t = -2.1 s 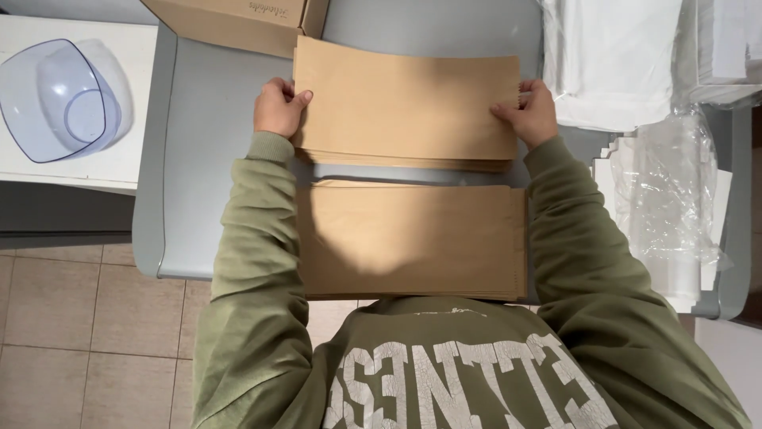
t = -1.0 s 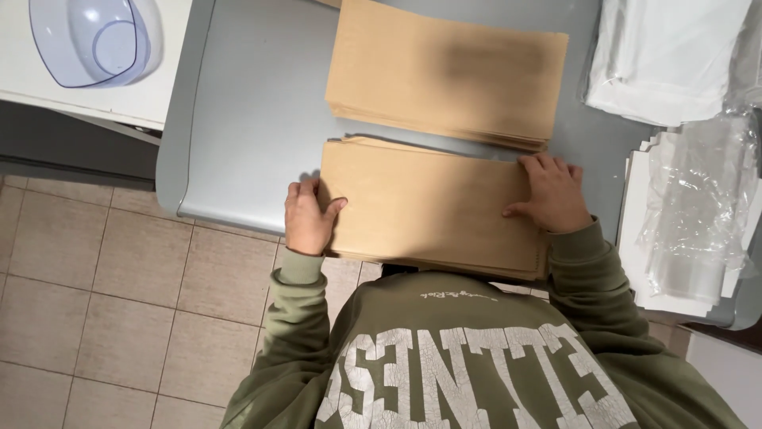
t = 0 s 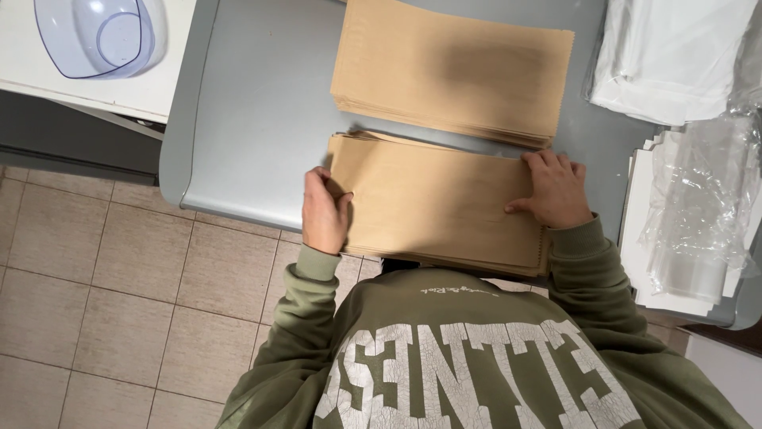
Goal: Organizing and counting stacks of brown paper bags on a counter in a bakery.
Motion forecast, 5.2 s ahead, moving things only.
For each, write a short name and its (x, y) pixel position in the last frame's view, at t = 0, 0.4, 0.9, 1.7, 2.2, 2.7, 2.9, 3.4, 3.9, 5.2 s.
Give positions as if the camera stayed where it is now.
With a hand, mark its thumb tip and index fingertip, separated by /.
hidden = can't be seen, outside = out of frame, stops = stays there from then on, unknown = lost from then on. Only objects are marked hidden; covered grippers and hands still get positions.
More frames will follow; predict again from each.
brown paper bag: (438, 204) (447, 205) (444, 205) (432, 203) (451, 58) (448, 64) (452, 66) (452, 66) (452, 66) hidden
brown paper bag: hidden hidden hidden hidden (435, 200) (435, 200) (435, 200) (433, 198) (437, 199) (444, 48)
left hand: (350, 194)/(327, 171) (350, 202)/(350, 180) (349, 206)/(351, 178) (324, 186)/(328, 171) (347, 36)/(332, 29) (345, 45)/(305, 32) (325, 137)/(299, 122) (335, 183)/(315, 171) (334, 186)/(320, 180) (351, 40)/(327, 25)
right hand: (507, 211)/(525, 156) (408, 194)/(395, 148) (407, 183)/(379, 161) (525, 188)/(550, 133) (564, 89)/(584, 67) (544, 98)/(572, 75) (529, 168)/(540, 130) (520, 204)/(533, 151) (519, 204)/(533, 154) (538, 77)/(571, 50)

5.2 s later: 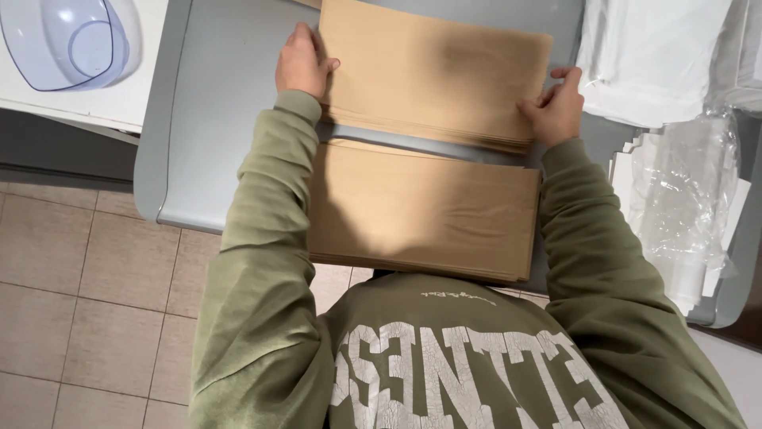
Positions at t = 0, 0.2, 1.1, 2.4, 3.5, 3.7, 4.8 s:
brown paper bag: (421, 211) (421, 211) (423, 219) (454, 76) (440, 86) stops
left hand: (338, 62)/(314, 47) (326, 83)/(294, 66) (330, 214)/(304, 194) (340, 68)/(330, 63) (327, 208)/(312, 200) (330, 212)/(311, 201) (325, 216)/(310, 207)
right hand: (523, 100)/(555, 75) (518, 132)/(542, 106) (502, 232)/(520, 177) (562, 115)/(589, 88) (502, 247)/(513, 182) stops

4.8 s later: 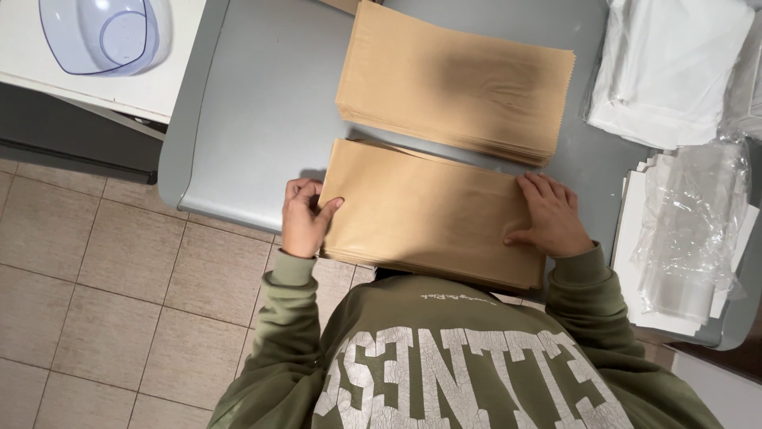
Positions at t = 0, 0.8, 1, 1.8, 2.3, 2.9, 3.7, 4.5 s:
brown paper bag: (433, 213) (457, 63) (453, 66) (454, 76) (454, 76) (454, 76) hidden hidden
brown paper bag: hidden (437, 207) (437, 207) (437, 207) (437, 204) (443, 208) (470, 56) (458, 51)
left hand: (337, 201)/(323, 191) (358, 47)/(346, 44) (365, 53)/(333, 35) (343, 190)/(322, 182) (345, 198)/(322, 177) (342, 209)/(337, 201) (350, 51)/(334, 54) (334, 153)/(311, 147)
right hand: (507, 243)/(521, 177) (553, 98)/(586, 69) (539, 100)/(573, 77) (510, 221)/(525, 166) (509, 224)/(527, 168) (510, 225)/(526, 170) (551, 92)/(584, 62) (509, 195)/(521, 159)

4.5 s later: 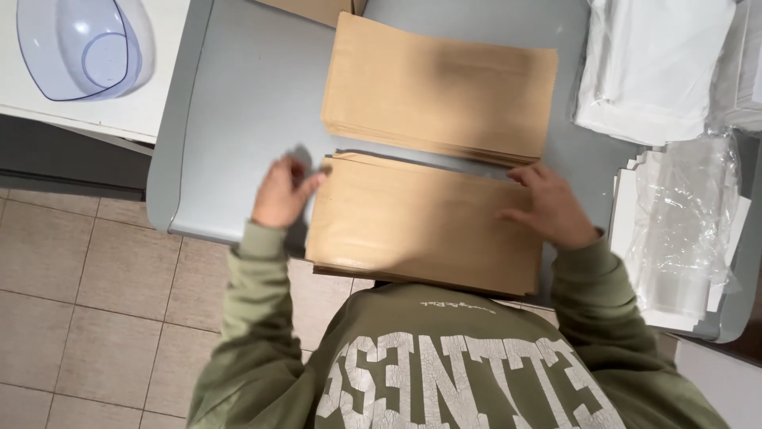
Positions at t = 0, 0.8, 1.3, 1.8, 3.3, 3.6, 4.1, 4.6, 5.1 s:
brown paper bag: (426, 224) (429, 228) (433, 232) (438, 141) (438, 85) (438, 85) hidden hidden hidden
brown paper bag: hidden hidden hidden (434, 240) (434, 240) (439, 220) (482, 139) (430, 78) (440, 89)
left hand: (324, 177)/(301, 171) (328, 213)/(315, 200) (332, 228)/(329, 222) (324, 135)/(325, 130) (429, 203)/(436, 155) (436, 198)/(451, 148) (423, 86)/(426, 83) (305, 56)/(281, 45) (338, 84)/(321, 89)
right hand: (502, 212)/(513, 175) (493, 233)/(512, 185) (494, 233)/(512, 185) (546, 169)/(585, 136) (518, 219)/(537, 176) (524, 206)/(535, 188) (667, 189)/(611, 141) (551, 113)/(573, 91) (525, 72)/(555, 50)

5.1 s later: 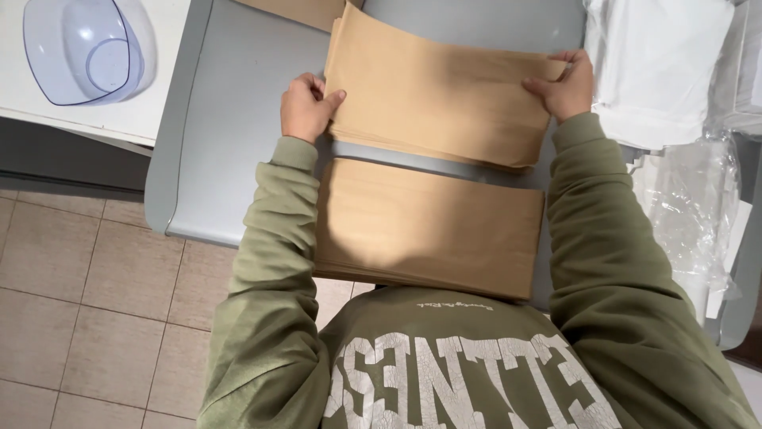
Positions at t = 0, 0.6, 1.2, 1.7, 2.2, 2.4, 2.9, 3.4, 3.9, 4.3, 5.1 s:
stack of brown paper bags: (437, 104) (437, 104) (446, 94) (453, 95) (452, 94) (452, 93) (460, 79) (469, 81) stops
left hand: (341, 91)/(324, 96) (398, 95)/(384, 52) (371, 90)/(345, 70) (375, 94)/(340, 73) (377, 88)/(358, 74) (375, 86)/(355, 74) (361, 84)/(347, 56) (362, 106)/(336, 35) (364, 87)/(343, 34) (365, 95)/(333, 17) (362, 93)/(335, 21)
right hand: (525, 77)/(556, 56) (486, 110)/(514, 64) (517, 109)/(543, 101) (517, 103)/(533, 84) (525, 97)/(536, 90) (533, 93)/(545, 88) (543, 95)/(549, 80) (552, 108)/(573, 69) (549, 101)/(563, 68) (550, 103)/(566, 67) (320, 44)/outside

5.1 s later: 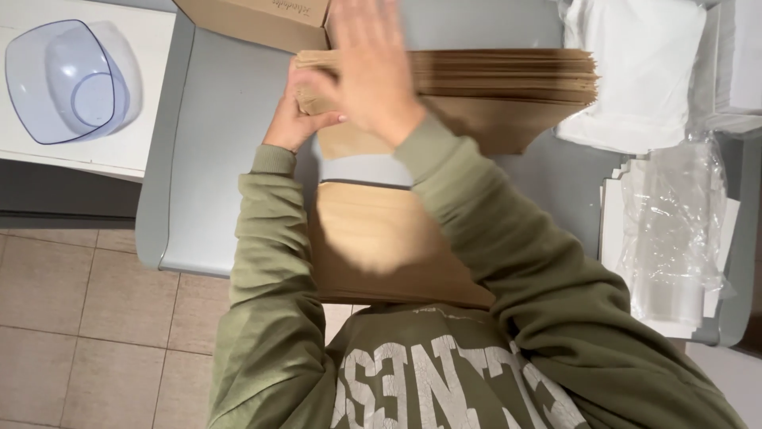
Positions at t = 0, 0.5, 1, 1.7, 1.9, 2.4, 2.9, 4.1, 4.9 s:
stack of brown paper bags: (443, 99) (440, 97) (434, 96) (423, 119) (437, 91) (417, 130) (421, 129) (428, 141) (474, 62)
left hand: (343, 117)/(313, 49) (349, 115)/(316, 46) (349, 116)/(317, 48) (347, 139)/(334, 92) (315, 99)/(308, 100) (313, 145)/(322, 135) (321, 154)/(335, 119) (317, 160)/(326, 138) (341, 26)/(348, 12)
right hand: (297, 75)/outside (468, 32)/(508, 14) (529, 96)/(558, 31) (531, 102)/(529, 91) (538, 90)/(530, 86) (493, 163)/(483, 149) (517, 167)/(506, 141) (554, 136)/(512, 124) (651, 31)/(625, 42)

